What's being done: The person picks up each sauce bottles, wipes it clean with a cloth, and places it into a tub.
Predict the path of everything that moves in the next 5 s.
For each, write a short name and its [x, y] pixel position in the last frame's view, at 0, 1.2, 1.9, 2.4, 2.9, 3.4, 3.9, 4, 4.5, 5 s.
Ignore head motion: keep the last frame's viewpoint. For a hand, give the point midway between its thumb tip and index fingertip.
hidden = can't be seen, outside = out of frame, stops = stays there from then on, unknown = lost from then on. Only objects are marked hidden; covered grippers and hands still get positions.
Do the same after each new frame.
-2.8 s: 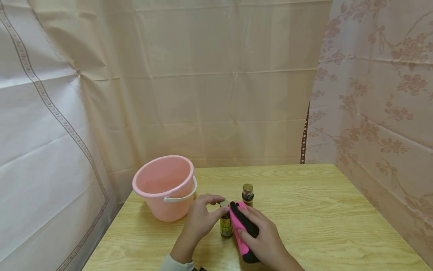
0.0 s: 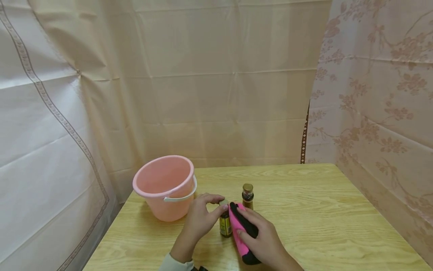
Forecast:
pink and black cloth: [242, 232] [245, 239] [245, 239] [243, 235] [242, 232] [244, 235] [245, 239] [245, 239] [245, 240] [244, 237]

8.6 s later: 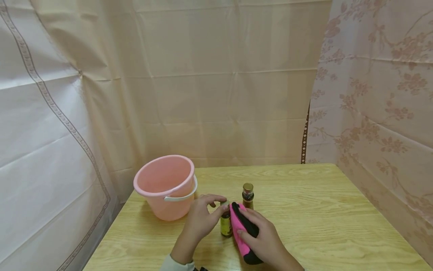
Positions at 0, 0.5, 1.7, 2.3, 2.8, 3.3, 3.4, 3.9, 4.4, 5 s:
pink and black cloth: [243, 232] [244, 235] [244, 236] [242, 231] [243, 234] [244, 238] stops
right hand: [238, 218] [238, 222] [238, 223] [238, 218] [237, 220] [237, 224] [238, 225] [239, 227] [240, 226] [241, 225]

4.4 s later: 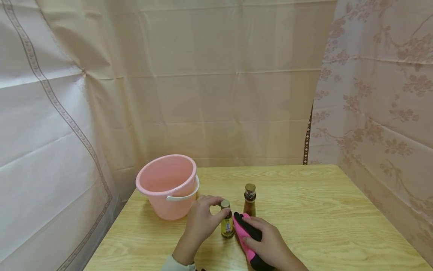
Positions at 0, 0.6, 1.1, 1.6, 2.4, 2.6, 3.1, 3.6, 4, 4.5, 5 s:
small sauce bottle with yellow label: [227, 221] [226, 217] [221, 208] [211, 192] [190, 159] [186, 153] [175, 150] [171, 156] [171, 164] [171, 171] [174, 177]
left hand: [228, 206] [227, 201] [225, 193] [214, 180] [193, 145] [188, 138] [177, 135] [169, 144] [170, 152] [170, 159] [173, 166]

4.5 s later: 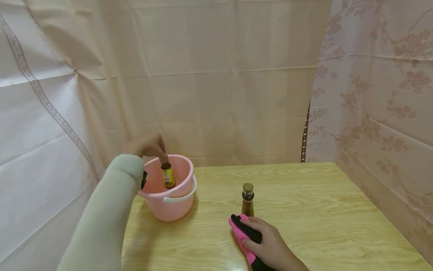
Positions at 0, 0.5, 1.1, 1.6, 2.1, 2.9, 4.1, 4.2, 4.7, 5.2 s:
small sauce bottle with yellow label: [167, 172] [170, 178] [171, 182] stops
pink and black cloth: [247, 241] [247, 241] [247, 241] [247, 242] [246, 242] [248, 243] [259, 245] [262, 245] [272, 240] [275, 231]
left hand: [166, 160] [169, 166] [171, 173] [170, 176] [170, 176] [189, 158] [244, 181] [247, 184] [253, 190] [250, 190]
right hand: [240, 229] [240, 229] [240, 230] [240, 230] [240, 230] [241, 231] [250, 234] [252, 234] [264, 231] [269, 220]

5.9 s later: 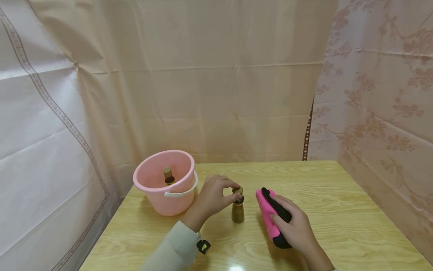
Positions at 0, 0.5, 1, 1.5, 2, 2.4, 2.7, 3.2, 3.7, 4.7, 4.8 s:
pink and black cloth: [273, 217] [259, 213] [255, 211] [255, 216] [255, 218] [254, 223] stops
right hand: [269, 204] [256, 200] [252, 199] [250, 203] [250, 206] [249, 211] [248, 213] [248, 215] [250, 209] stops

